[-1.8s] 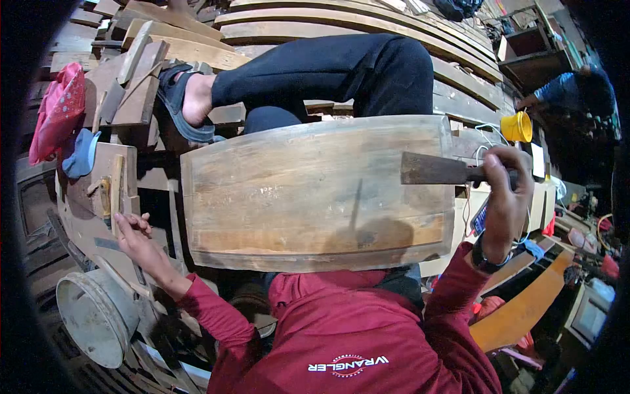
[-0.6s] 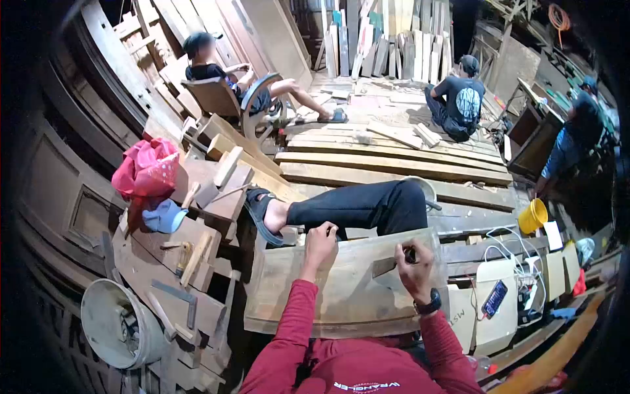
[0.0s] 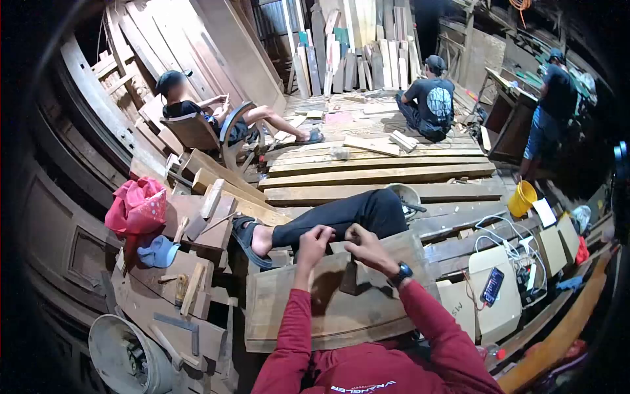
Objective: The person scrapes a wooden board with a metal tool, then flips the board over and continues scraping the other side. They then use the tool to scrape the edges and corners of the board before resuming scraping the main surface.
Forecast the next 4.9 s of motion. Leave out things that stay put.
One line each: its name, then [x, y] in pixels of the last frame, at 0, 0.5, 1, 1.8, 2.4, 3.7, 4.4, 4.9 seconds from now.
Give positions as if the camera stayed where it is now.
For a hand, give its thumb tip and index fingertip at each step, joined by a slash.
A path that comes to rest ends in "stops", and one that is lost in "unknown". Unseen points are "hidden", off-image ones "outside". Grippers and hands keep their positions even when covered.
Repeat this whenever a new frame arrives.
flat metal scraper blade: [351, 268] [331, 262] [342, 270] [346, 276] [343, 285] [349, 269] [344, 276] [349, 269]
left hand: [328, 229]/[332, 231] [327, 242]/[323, 251] stops
right hand: [346, 244]/[351, 238] [336, 232]/[340, 231] [340, 239]/[344, 238] [337, 246]/[341, 243] [335, 253]/[338, 249] [344, 238]/[347, 238] [337, 248]/[340, 245] [349, 237]/[351, 236]

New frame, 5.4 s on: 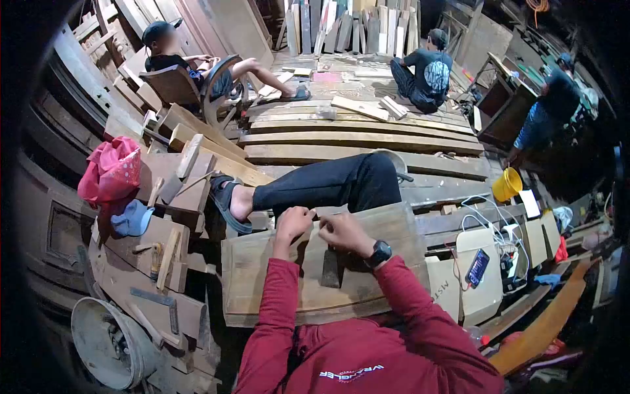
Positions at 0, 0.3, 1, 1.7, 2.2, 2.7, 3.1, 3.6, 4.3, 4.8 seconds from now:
flat metal scraper blade: [331, 262] [339, 244] [340, 239] [339, 234] [343, 235] [333, 254] [331, 256] [334, 249] [331, 257] [331, 251]
right hand: [321, 229]/[324, 226] [337, 209]/[339, 208] [342, 203]/[345, 204] [343, 199]/[345, 200] [345, 201]/[348, 201] [327, 220]/[330, 219] [324, 224]/[327, 221] [332, 214]/[334, 214] [326, 223]/[329, 221] [328, 215]/[330, 214]

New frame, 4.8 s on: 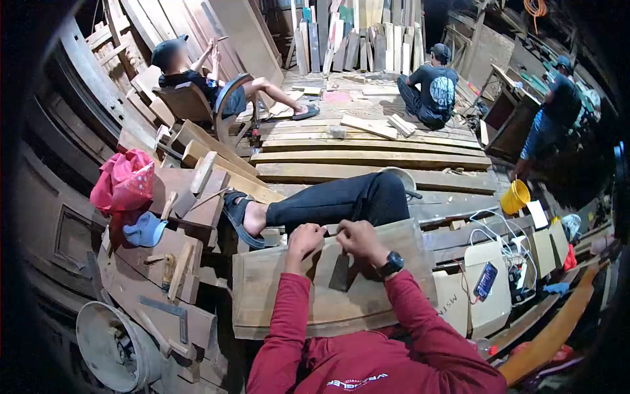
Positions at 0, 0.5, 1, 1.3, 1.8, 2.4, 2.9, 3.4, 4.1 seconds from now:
flat metal scraper blade: [342, 266] [354, 249] [351, 255] [353, 252] [346, 260] [341, 266] [352, 246] [343, 263] [351, 248]
right hand: [339, 232]/[341, 231] [360, 217]/[360, 218] [354, 222]/[356, 223] [358, 218]/[360, 219] [346, 228]/[349, 228] [339, 233]/[343, 231] [361, 214]/[363, 215] [346, 229]/[350, 228] [357, 215]/[360, 217]

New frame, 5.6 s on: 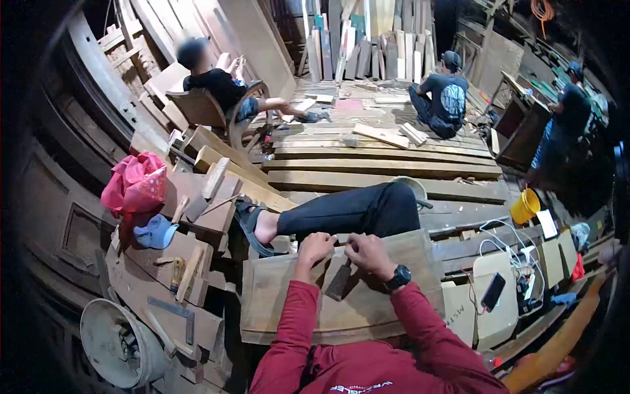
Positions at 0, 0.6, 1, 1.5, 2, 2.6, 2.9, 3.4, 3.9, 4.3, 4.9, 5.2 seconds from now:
wide wooden board: [340, 290] [338, 293] [340, 295] [338, 294] [330, 291] [326, 288] [330, 290] [326, 294] [329, 292] [333, 288] [326, 294] [319, 298]
left hand: [335, 237]/[330, 242] [334, 238]/[329, 245] [335, 238]/[330, 246] [334, 238]/[327, 250] [329, 239]/[323, 248] [328, 236]/[322, 245] [331, 237]/[324, 244] [325, 240]/[319, 248] [328, 240]/[322, 247] [330, 238]/[323, 244] [334, 241]/[326, 247] [322, 243]/[315, 249]
right hand: [346, 247]/[350, 244] [341, 254]/[351, 249] [341, 256]/[351, 252] [340, 254]/[349, 250] [335, 250]/[343, 247] [335, 248]/[343, 247] [339, 248]/[347, 246] [335, 254]/[341, 250] [337, 253]/[344, 248] [338, 249]/[346, 248] [345, 254]/[351, 251] [337, 257]/[342, 252]

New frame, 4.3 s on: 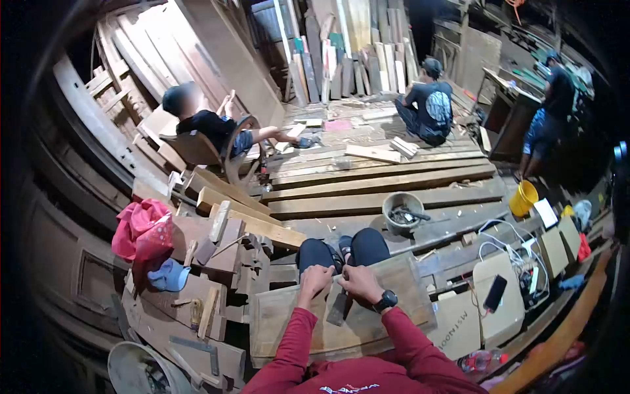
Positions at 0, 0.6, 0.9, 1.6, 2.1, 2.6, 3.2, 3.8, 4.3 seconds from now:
wide wooden board: [341, 311] [334, 318] [328, 322] [332, 328] [335, 340] [338, 322] stops
flat metal scraper blade: [341, 303] [345, 307] [344, 311] [346, 323] [349, 340] [393, 301] [357, 307] [353, 321] [373, 301]
left hand: [332, 268]/[326, 273] [335, 270]/[329, 276] [325, 274]/[320, 280] [317, 279]/[312, 288] [320, 289]/[315, 299] [333, 271]/[325, 278] [341, 268]/[327, 284] [346, 270]/[333, 283] [344, 270]/[335, 284]
right hand: [340, 279]/[347, 276] [347, 282]/[352, 278] [339, 286]/[344, 281] [339, 299]/[346, 293] [343, 315]/[349, 309] [377, 268]/[381, 269] [357, 275]/[360, 274] [348, 290]/[352, 287] [364, 270]/[369, 272]

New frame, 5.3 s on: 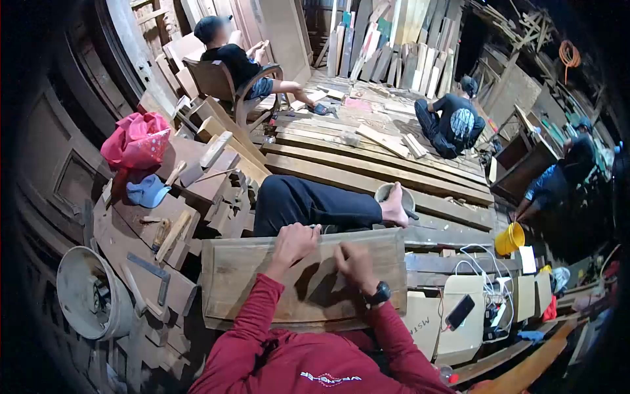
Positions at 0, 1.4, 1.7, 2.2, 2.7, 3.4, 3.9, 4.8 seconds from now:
wide wooden board: [304, 280] [304, 279] [303, 281] [302, 280] [302, 281] [300, 281] [299, 281] [289, 279]
flat metal scraper blade: [341, 281] [334, 279] [327, 282] [344, 264] [340, 269] [350, 261] [329, 284] [370, 270]
left hand: [319, 226]/[305, 239] [318, 227]/[305, 238] [318, 226]/[304, 238] [319, 226]/[304, 239] [318, 228]/[304, 240] [318, 228]/[305, 239] [318, 228]/[306, 239] [198, 287]/[193, 288]
right hand: [339, 247]/[342, 251] [340, 249]/[346, 246] [327, 251]/[335, 245] [347, 225]/[352, 223] [336, 229]/[343, 226] [350, 227]/[352, 225] [334, 249]/[338, 245] [386, 242]/[388, 236]

